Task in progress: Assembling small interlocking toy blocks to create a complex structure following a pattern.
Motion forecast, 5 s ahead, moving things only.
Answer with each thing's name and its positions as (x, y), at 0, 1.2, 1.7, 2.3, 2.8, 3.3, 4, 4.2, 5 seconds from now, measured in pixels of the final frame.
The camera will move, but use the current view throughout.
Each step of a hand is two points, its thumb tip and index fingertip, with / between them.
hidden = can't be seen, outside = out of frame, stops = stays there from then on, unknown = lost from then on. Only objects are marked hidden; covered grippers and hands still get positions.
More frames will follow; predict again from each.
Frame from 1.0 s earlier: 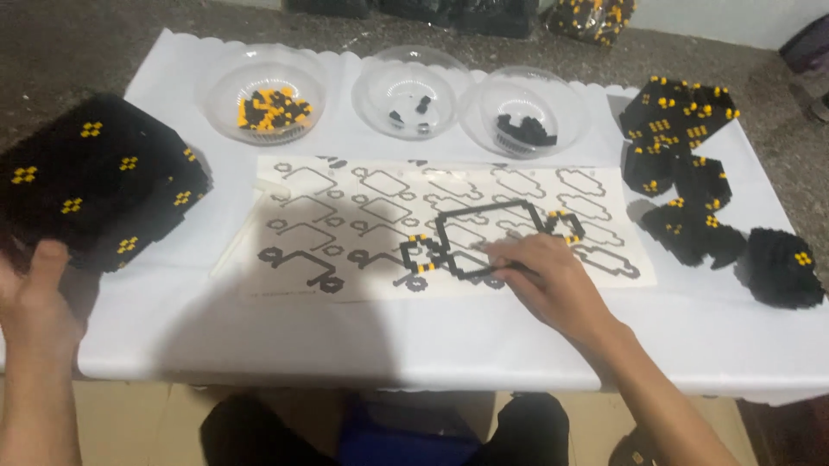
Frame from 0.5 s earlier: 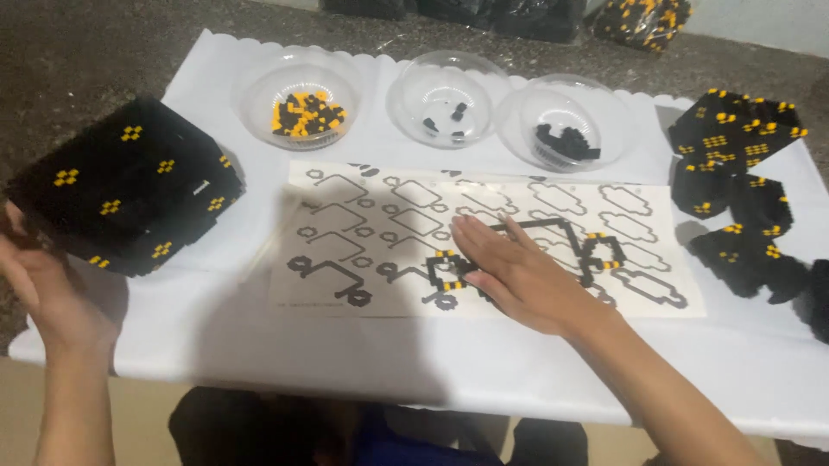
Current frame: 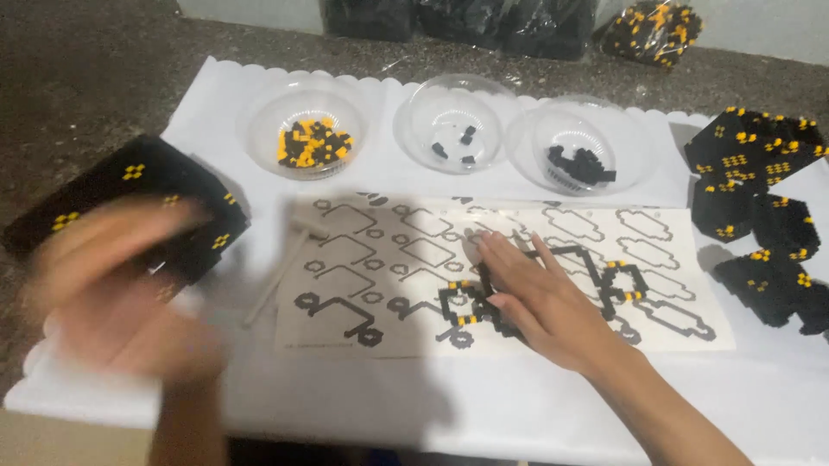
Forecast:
small black toy block: (468, 135) (471, 132) (475, 131) (456, 175) (454, 181) (671, 149) (671, 151) (662, 153) (662, 152)
left hand: (123, 288)/(145, 232) (405, 164)/(427, 122) (416, 170)/(420, 123) (457, 185)/(461, 159) (456, 184)/(461, 175) (446, 130)/(479, 74) (551, 155)/(571, 149) (560, 152)/(575, 150) (551, 146)/(559, 147)
right hand: (493, 297)/(477, 242) (483, 125)/(468, 128) (486, 130)/(471, 127) (457, 176)/(448, 161) (452, 183)/(453, 152) (679, 150)/(672, 142) (687, 147)/(677, 139) (679, 147)/(667, 140) (683, 147)/(669, 142)

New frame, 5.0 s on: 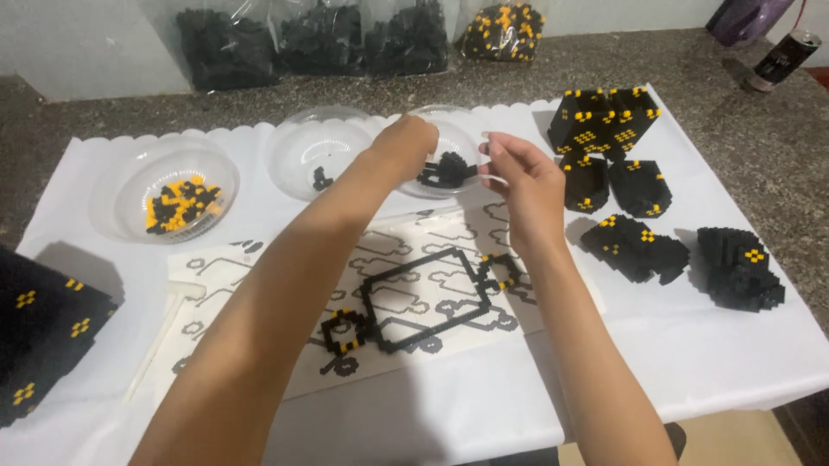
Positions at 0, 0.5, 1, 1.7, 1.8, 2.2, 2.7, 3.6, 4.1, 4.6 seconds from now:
small black toy block: (486, 148) (480, 150) (478, 152) (341, 222) (336, 230) (333, 228) (350, 224) (352, 215) (352, 217) (346, 223)
tiny black toy block: hidden hidden hidden hidden hidden (324, 229) (268, 194) (296, 208) (317, 220) (334, 230)
left hand: (418, 156)/(429, 155) (428, 172)/(443, 162) (429, 169)/(446, 160) (345, 230)/(336, 198) (342, 231)/(333, 203) (337, 237)/(331, 212) (274, 204)/(267, 176) (298, 214)/(303, 196) (313, 222)/(316, 208) (324, 233)/(332, 219)
right hand: (494, 142)/(489, 138) (489, 145)/(483, 138) (486, 147)/(481, 140) (343, 222)/(340, 225) (337, 228)/(335, 229) (337, 227)/(331, 226) (354, 224)/(346, 215) (360, 221)/(353, 209) (360, 221)/(355, 212) (352, 228)/(346, 221)

